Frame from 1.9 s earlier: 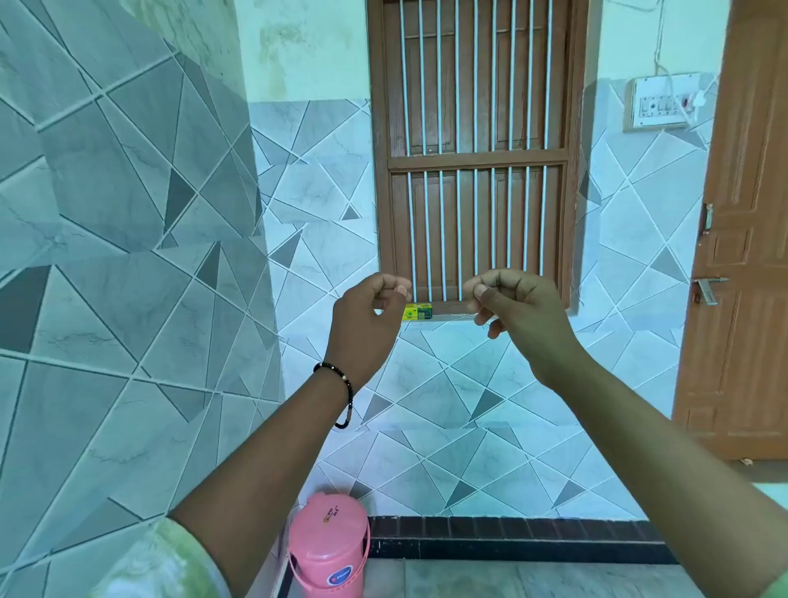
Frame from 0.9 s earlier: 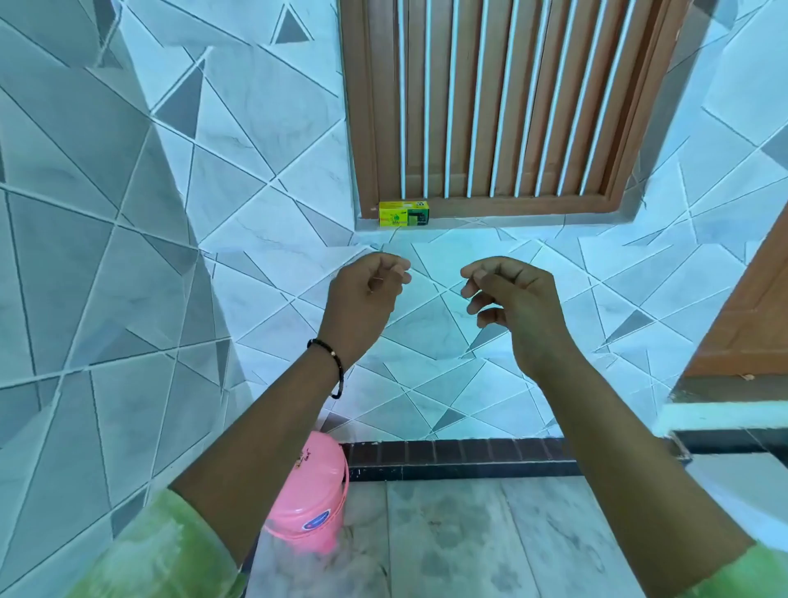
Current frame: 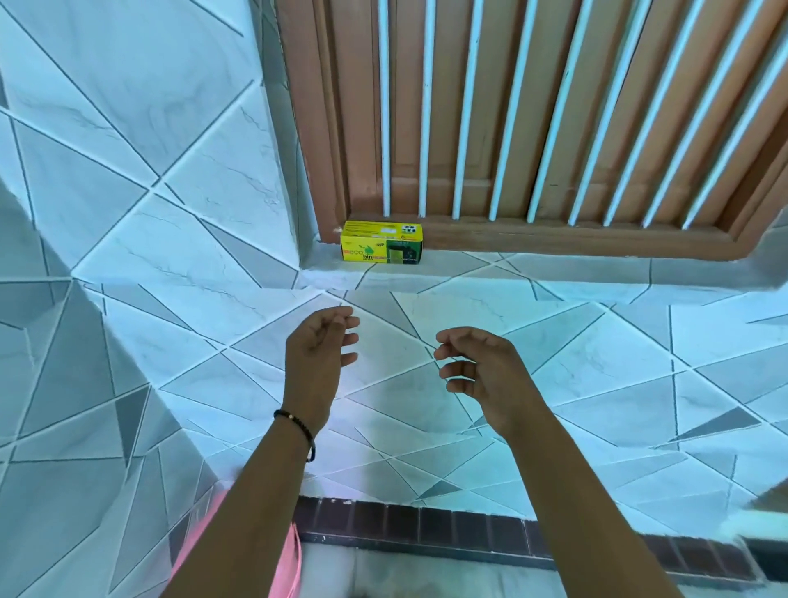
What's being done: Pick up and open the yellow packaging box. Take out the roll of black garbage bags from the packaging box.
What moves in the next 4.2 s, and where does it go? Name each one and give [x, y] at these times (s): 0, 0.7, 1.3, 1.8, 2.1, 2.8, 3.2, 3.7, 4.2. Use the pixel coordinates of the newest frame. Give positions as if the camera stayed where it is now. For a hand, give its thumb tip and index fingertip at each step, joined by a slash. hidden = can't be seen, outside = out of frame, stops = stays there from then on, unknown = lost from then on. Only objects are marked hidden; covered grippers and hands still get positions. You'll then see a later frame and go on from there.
yellow packaging box: [382, 243] [380, 238] [388, 274] [394, 349] [383, 331] [359, 334] [368, 323] [347, 231] [377, 236]
roll of black garbage bags: hidden hidden hidden hidden hidden hidden [427, 383] [459, 343] [453, 352]
left hand: [337, 319]/[354, 311] [353, 235]/[353, 229] [383, 270]/[341, 253] [388, 347]/[353, 326] [375, 324]/[348, 313] [362, 330]/[318, 301] [377, 321]/[339, 281] [353, 222]/[308, 225] [359, 223]/[313, 242]
right hand: [454, 340]/[436, 340] [421, 255]/[409, 230] [424, 293]/[430, 280] [442, 370]/[439, 350] [454, 364]/[444, 320] [404, 388]/[411, 354] [400, 406]/[413, 374] [460, 377]/[469, 359] [455, 384]/[464, 357]

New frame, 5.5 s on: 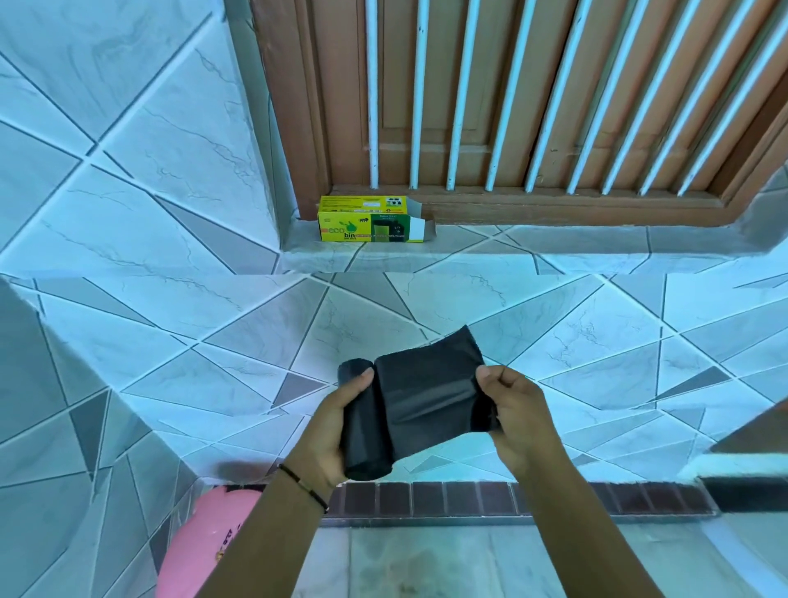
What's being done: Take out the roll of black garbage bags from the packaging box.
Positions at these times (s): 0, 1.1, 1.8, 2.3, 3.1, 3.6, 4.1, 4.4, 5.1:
roll of black garbage bags: [363, 419] [346, 404] [377, 431] [373, 426] [364, 419] [371, 411] [350, 415] [363, 421] [360, 420]
single black garbage bag: [433, 392] [462, 383] [478, 403] [501, 395] [459, 414] [454, 405] [441, 398] [447, 429] [461, 486]
left hand: [377, 372]/[398, 381] [366, 379]/[381, 381] [402, 410]/[423, 400] [383, 396]/[408, 385] [372, 372]/[405, 372] [371, 359]/[406, 357] [378, 377]/[394, 377] [405, 377]/[403, 372] [383, 364]/[394, 372]
right hand: [473, 370]/[476, 383] [515, 374]/[483, 356] [452, 400]/[434, 389] [457, 397]/[451, 384] [445, 393]/[434, 380] [452, 381]/[436, 375] [513, 369]/[500, 364] [446, 363]/[452, 321] [408, 366]/[408, 378]

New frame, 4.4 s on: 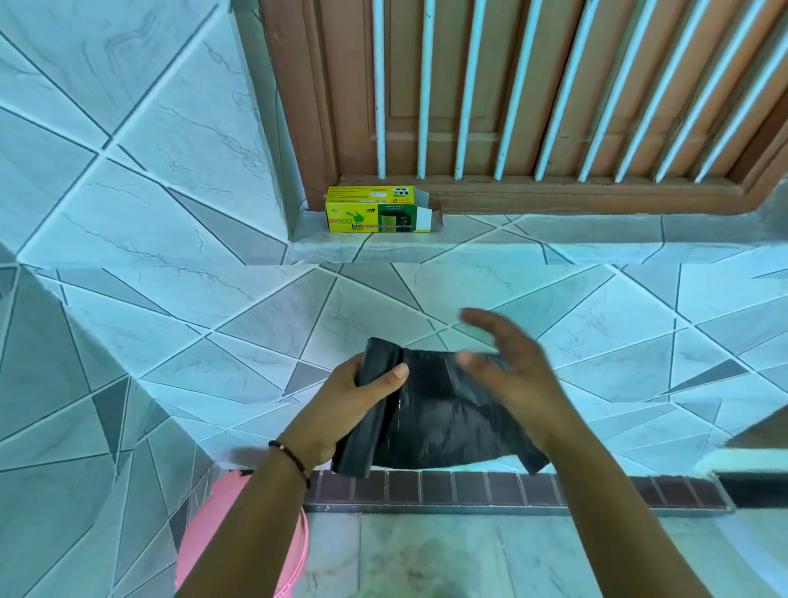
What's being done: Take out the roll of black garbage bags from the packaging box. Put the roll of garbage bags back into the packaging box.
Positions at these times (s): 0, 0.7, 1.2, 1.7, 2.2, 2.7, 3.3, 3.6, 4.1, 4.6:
yellow packaging box: [373, 210] [373, 210] [373, 210] [373, 210] [373, 210] [393, 207] [375, 275] [347, 307] [333, 312] [350, 328]
roll of black garbage bags: [367, 408] [365, 407] [318, 369] [349, 332] [415, 281] [470, 252] [471, 254] [425, 303] [412, 318] [425, 313]
single black garbage bag: [449, 417] [463, 472] [480, 443] [453, 474] [461, 410] [483, 359] [474, 374] [458, 432] [452, 454] [468, 459]
left hand: [408, 365]/[407, 361] [387, 353]/[399, 360] [317, 315]/[321, 328] [332, 287]/[345, 302] [392, 254]/[392, 261] [393, 218]/[386, 171] [400, 301]/[382, 258] [373, 331]/[353, 291] [348, 333]/[333, 282] [368, 351]/[352, 299]
right hand: [450, 352]/[456, 311] [412, 355]/[411, 366] [466, 324]/[471, 346] [371, 391]/[380, 332] [442, 286]/[443, 278] [501, 254]/[497, 251] [482, 276]/[498, 242] [439, 335]/[446, 287] [434, 339]/[441, 300] [448, 329]/[454, 294]

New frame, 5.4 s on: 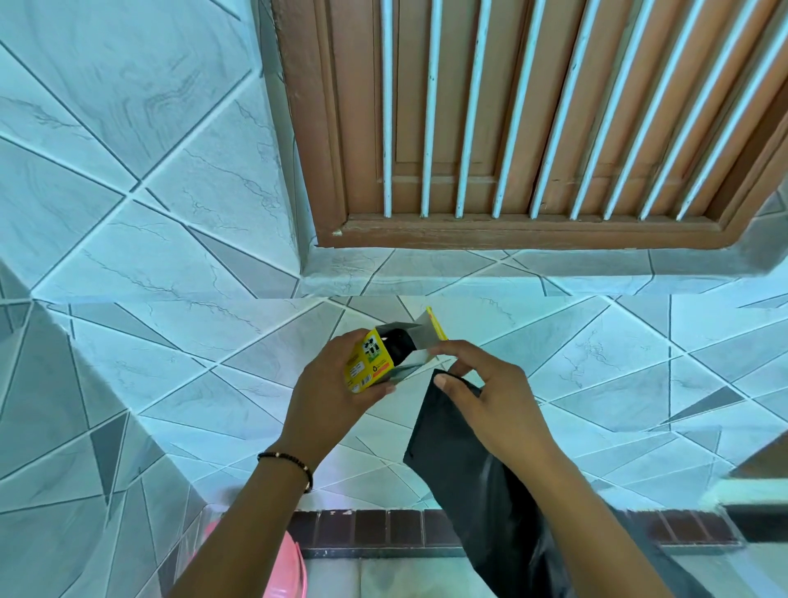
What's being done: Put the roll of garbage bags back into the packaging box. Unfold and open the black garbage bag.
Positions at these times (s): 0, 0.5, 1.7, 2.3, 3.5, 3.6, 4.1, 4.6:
yellow packaging box: [373, 359] [403, 375] [416, 366] [418, 370] [391, 244] [392, 243] [377, 245] [377, 245]
single black garbage bag: [483, 493] [482, 492] [496, 538] [472, 514] [470, 410] [472, 409] [474, 441] [442, 465]
left hand: [394, 383]/[371, 332] [421, 397]/[420, 329] [432, 393]/[419, 324] [436, 389]/[433, 330] [389, 253]/[408, 221] [389, 251]/[409, 220] [470, 353]/[483, 345] [426, 346]/[425, 346]
right hand: [437, 371]/[424, 346] [442, 352]/[450, 326] [446, 363]/[436, 342] [441, 363]/[429, 348] [476, 306]/[476, 299] [477, 309]/[476, 304] [485, 317]/[480, 312] [442, 412]/[443, 399]

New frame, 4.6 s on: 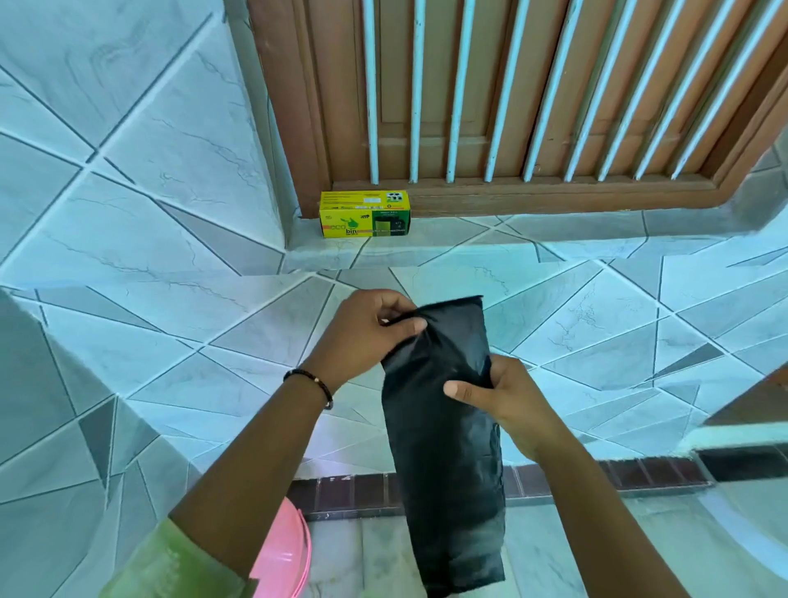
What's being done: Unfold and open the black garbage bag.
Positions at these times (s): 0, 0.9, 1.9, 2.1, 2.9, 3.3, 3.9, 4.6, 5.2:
single black garbage bag: [443, 438] [415, 481] outside outside outside outside outside outside outside
left hand: [422, 320]/[421, 320] [394, 430]/[398, 432] outside/[489, 589] [424, 566]/[429, 560] [392, 575]/[403, 580] [385, 561]/[400, 588] [379, 551]/[396, 556] outside/[460, 584] outside
right hand: [441, 386]/[441, 372] [425, 455]/[424, 434] [510, 576]/[500, 568] outside [463, 567]/[454, 575] [458, 558]/[444, 569] [475, 560]/[471, 580] [469, 559]/[475, 589] outside/[446, 591]

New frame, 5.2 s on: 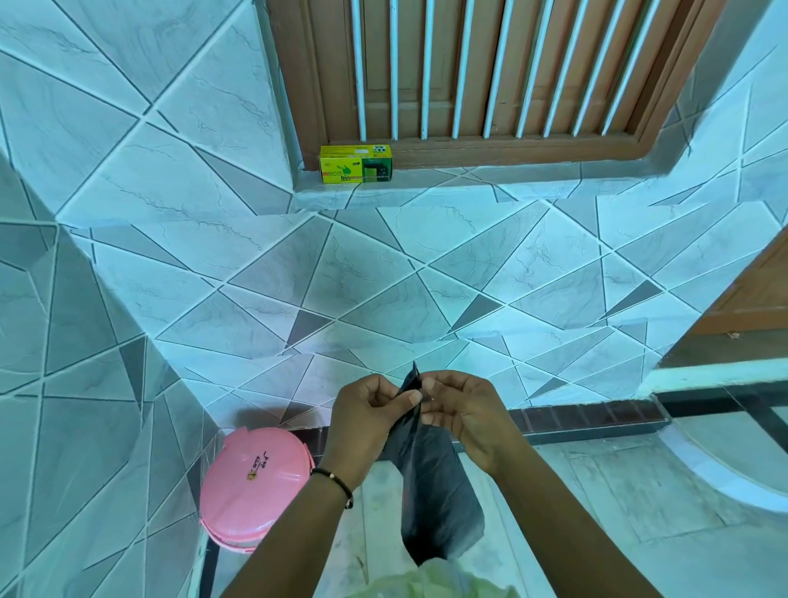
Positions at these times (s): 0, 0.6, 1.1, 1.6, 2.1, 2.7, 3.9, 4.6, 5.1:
single black garbage bag: [433, 475] [409, 469] [385, 453] [389, 452] [402, 439] [386, 442] [427, 475] [408, 446] [402, 407]
left hand: [418, 392]/[402, 407] [356, 372]/[362, 382] [345, 363]/[347, 357] [369, 359]/[377, 351] [316, 353]/[333, 358] [391, 362]/[372, 362] [401, 379]/[374, 390] [395, 369]/[395, 367] [373, 365]/[358, 371]
right hand: [421, 383]/[417, 383] [434, 392]/[438, 403] [455, 345]/[461, 340] [402, 389]/[415, 401] [465, 387]/[459, 382] [395, 387]/[409, 396] [406, 394]/[408, 400] [400, 370]/[405, 373] [425, 364]/[424, 367]

